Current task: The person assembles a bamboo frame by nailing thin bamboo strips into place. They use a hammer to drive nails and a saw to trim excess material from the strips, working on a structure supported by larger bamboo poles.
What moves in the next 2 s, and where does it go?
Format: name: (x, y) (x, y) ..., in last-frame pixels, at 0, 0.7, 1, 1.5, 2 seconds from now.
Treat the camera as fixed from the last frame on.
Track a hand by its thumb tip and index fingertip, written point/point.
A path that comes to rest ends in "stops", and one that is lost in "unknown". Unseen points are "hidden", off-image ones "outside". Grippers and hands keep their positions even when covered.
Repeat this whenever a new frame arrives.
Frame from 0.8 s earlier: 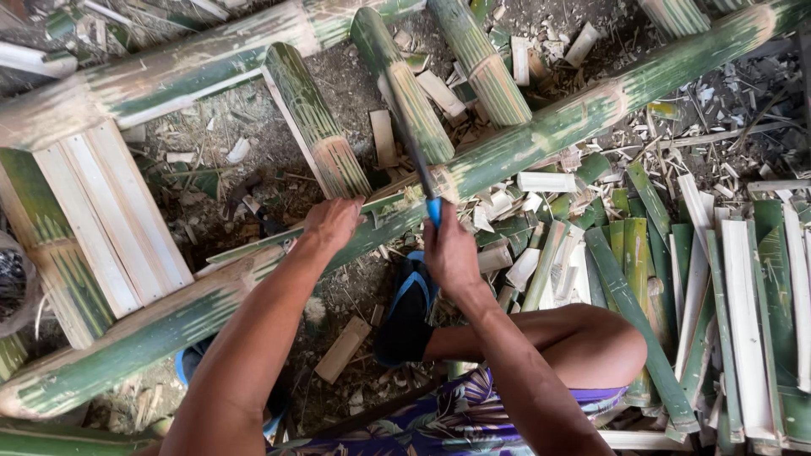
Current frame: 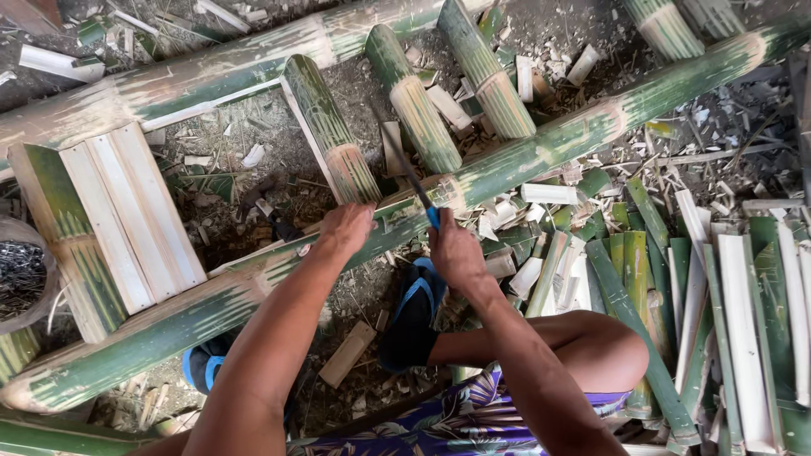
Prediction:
flat pale bamboo strip: (317, 233) (310, 198) (244, 199) (175, 195) (188, 189)
left hand: (370, 222)/(361, 220) (348, 240)/(362, 200) (277, 241)/(294, 206) (7, 274)/outside (49, 287)/(31, 279)
right hand: (433, 227)/(444, 220) (422, 197)/(426, 186) (296, 230)/(300, 223) (199, 242)/(207, 234) (213, 234)/(218, 225)

